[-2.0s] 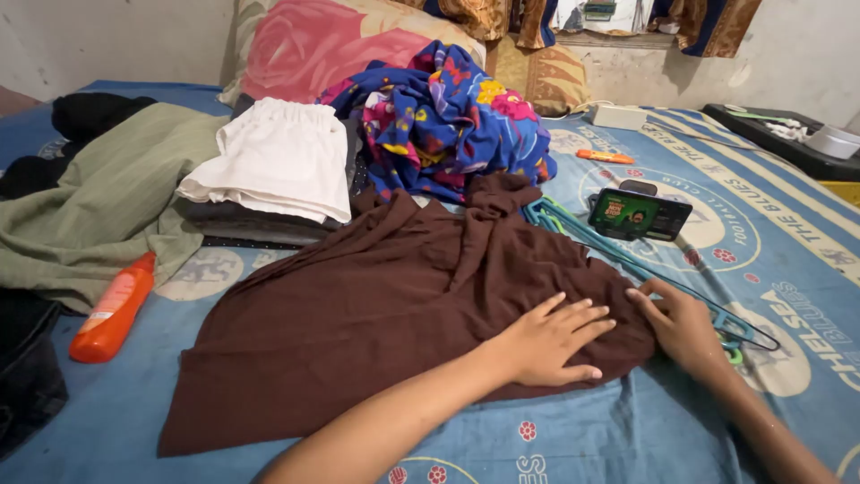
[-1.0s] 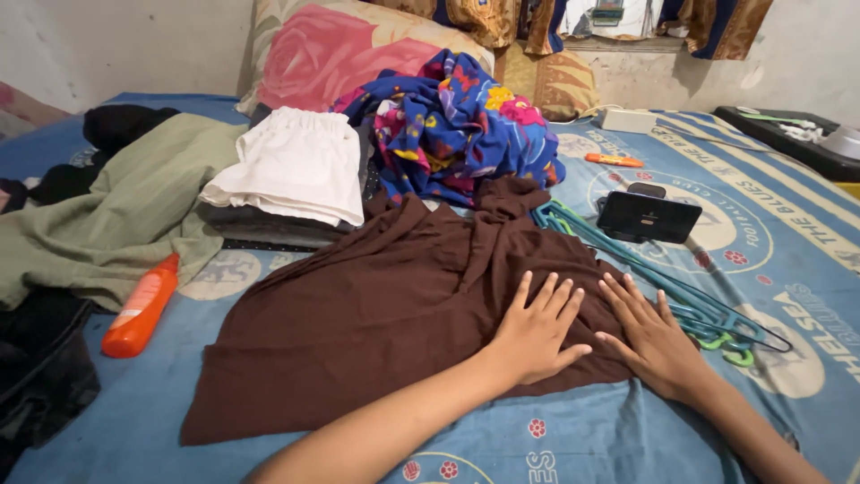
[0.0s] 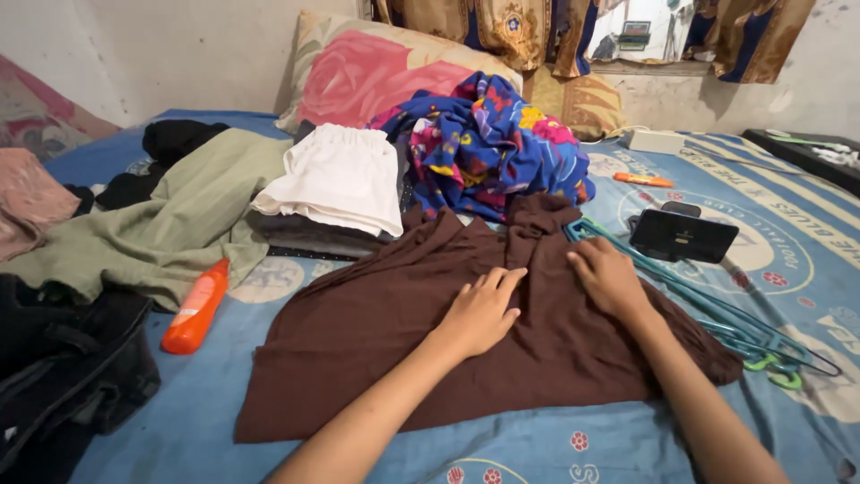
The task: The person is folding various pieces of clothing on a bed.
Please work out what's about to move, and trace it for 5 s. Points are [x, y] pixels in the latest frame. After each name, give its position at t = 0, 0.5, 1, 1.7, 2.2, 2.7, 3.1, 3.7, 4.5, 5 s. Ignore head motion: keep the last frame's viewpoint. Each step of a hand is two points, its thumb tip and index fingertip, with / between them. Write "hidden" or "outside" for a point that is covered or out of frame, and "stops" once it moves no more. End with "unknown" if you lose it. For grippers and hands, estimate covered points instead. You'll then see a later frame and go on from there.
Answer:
brown long-sleeved shirt: [457, 329] [449, 324] [453, 318] [455, 319] [454, 318] [451, 318] [456, 315] [461, 301] [462, 302] [464, 307]
left hand: [518, 315]/[521, 271] [523, 312]/[538, 292] [509, 311]/[527, 282] [525, 270]/[530, 257] [527, 217]/[524, 214] [528, 229]/[519, 226] [436, 189]/[438, 192] [456, 122]/[463, 107] [491, 111]/[478, 114] [366, 186]/[384, 167]
right hand: [572, 261]/[574, 250] [600, 243]/[605, 243] [608, 215]/[607, 221] [622, 221]/[617, 213] [615, 220]/[608, 222] [596, 232]/[596, 228] [590, 239]/[589, 240] [581, 248]/[579, 245] [578, 248]/[585, 235] [610, 250]/[609, 240]

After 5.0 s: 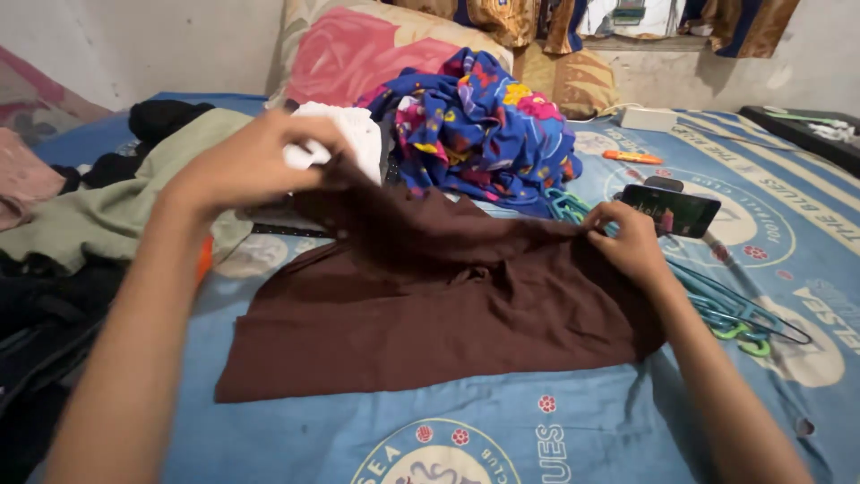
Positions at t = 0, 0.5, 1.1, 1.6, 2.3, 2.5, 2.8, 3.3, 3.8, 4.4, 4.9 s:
brown long-sleeved shirt: [443, 296] [436, 315] [434, 304] [443, 303] [438, 308] [427, 298] [445, 322] [444, 343] [462, 344] [454, 339] [448, 326]
left hand: [322, 173]/[342, 153] [228, 388]/[240, 379] [258, 304]/[251, 298] [343, 396]/[347, 356] [299, 383]/[341, 331] [293, 367]/[334, 322] [241, 398]/[314, 364] [240, 436]/[311, 384] [341, 224]/[338, 213] [355, 198]/[347, 201] [284, 158]/[260, 120]
right hand: [590, 235]/[589, 224] [637, 353]/[622, 321] [668, 338]/[667, 326] [676, 351]/[660, 329] [671, 374]/[626, 295] [662, 336]/[615, 289] [717, 378]/[662, 336] [703, 453]/[658, 378] [590, 219]/[597, 212] [614, 239]/[615, 245] [614, 211]/[607, 215]

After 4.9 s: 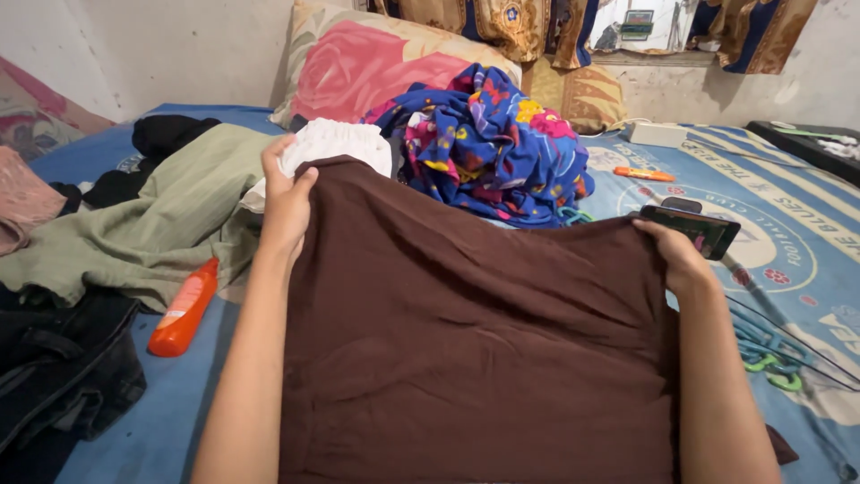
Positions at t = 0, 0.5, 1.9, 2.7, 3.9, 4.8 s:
brown long-sleeved shirt: [477, 343] [472, 333] [479, 377] [477, 371] [492, 388] [476, 381]
left hand: [315, 172]/[293, 136] [302, 180]/[309, 144] [269, 294]/[280, 287] [352, 339]/[355, 300] [218, 442]/[258, 420] [303, 296]/[292, 297]
right hand: [639, 225]/[631, 229] [644, 212]/[645, 188] [696, 350]/[688, 343] [669, 248]/[657, 251] [783, 381]/[772, 384] [636, 312]/[640, 321]

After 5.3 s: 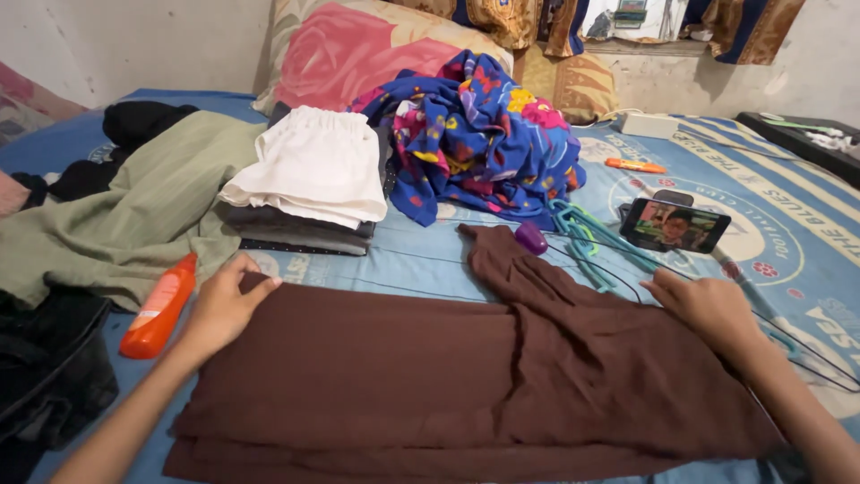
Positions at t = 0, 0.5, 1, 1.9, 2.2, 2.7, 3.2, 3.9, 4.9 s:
brown long-sleeved shirt: [470, 376] [472, 379] [462, 376] [460, 397] [459, 396] [453, 393] [447, 354] [443, 344] [442, 354]
left hand: [274, 276]/[256, 276] [285, 285]/[278, 261] [392, 377]/[401, 323] [390, 372]/[384, 316] [354, 331]/[352, 287] [260, 308]/[262, 293] [234, 264]/[227, 257] [229, 276]/[230, 286] [379, 433]/[387, 363]
right hand: [647, 292]/[666, 291] [608, 283]/[617, 290] [583, 247]/[590, 239] [599, 294]/[600, 290] [596, 332]/[604, 332] [656, 351]/[650, 327] [635, 290]/[639, 280] [621, 284]/[650, 275] [655, 304]/[665, 288]

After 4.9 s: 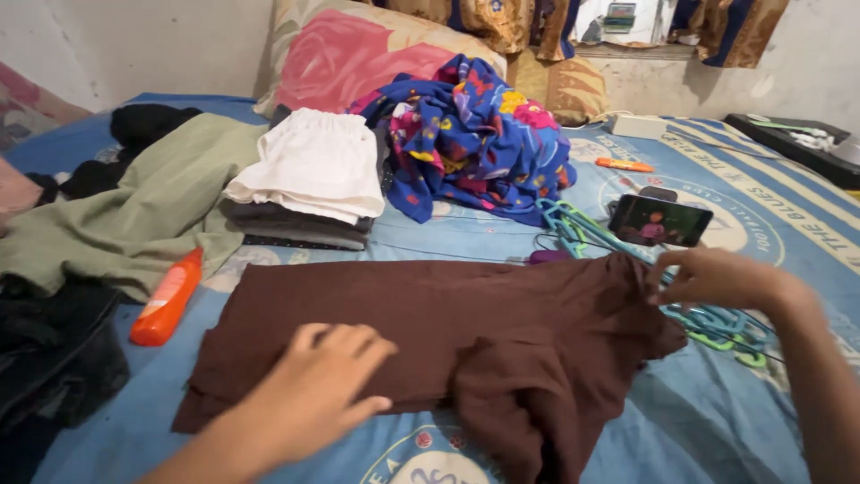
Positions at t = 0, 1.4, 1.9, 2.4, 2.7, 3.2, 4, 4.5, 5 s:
brown long-sleeved shirt: [443, 339] [442, 351] [435, 354] [442, 351] [446, 345] [455, 349] [441, 349] [429, 350] [423, 349]
right hand: [645, 293]/[654, 279] [624, 255]/[646, 264] [626, 264]/[645, 279] [640, 258]/[666, 283] [627, 252]/[631, 271] [638, 249]/[648, 243] [648, 250]/[640, 231] [601, 311]/[588, 315] [608, 395]/[584, 378]

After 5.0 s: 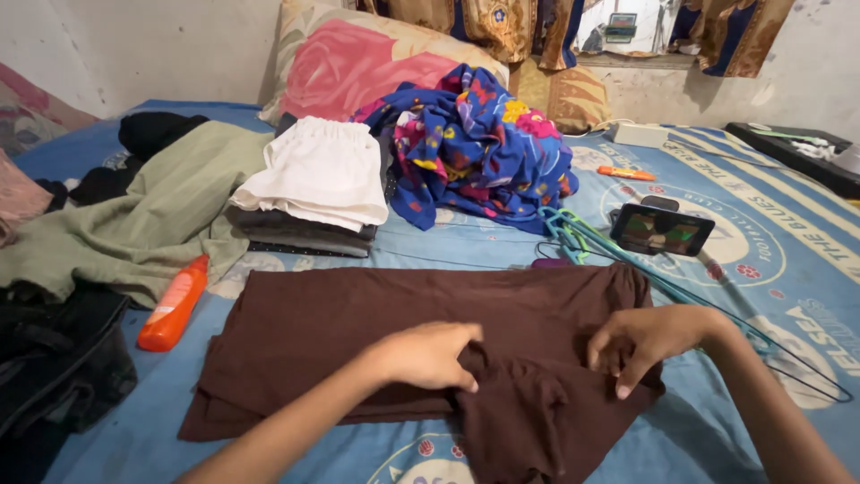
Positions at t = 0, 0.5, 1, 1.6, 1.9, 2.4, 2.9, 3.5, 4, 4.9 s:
left hand: [469, 384]/[468, 357] [440, 362]/[403, 346] [392, 321]/[403, 271] [300, 280]/[294, 278] [285, 291]/[291, 283] [262, 294]/[266, 291] [262, 290]/[261, 271] [271, 293]/[264, 276] [524, 442]/[495, 391] [435, 362]/[462, 323]
right hand: [620, 396]/[595, 380] [610, 391]/[604, 379] [631, 334]/[613, 323] [610, 252]/[621, 260] [577, 277]/[592, 273] [609, 274]/[603, 264] [598, 283]/[586, 257] [503, 410]/[509, 388] [553, 409]/[545, 376] [546, 316]/[526, 300]

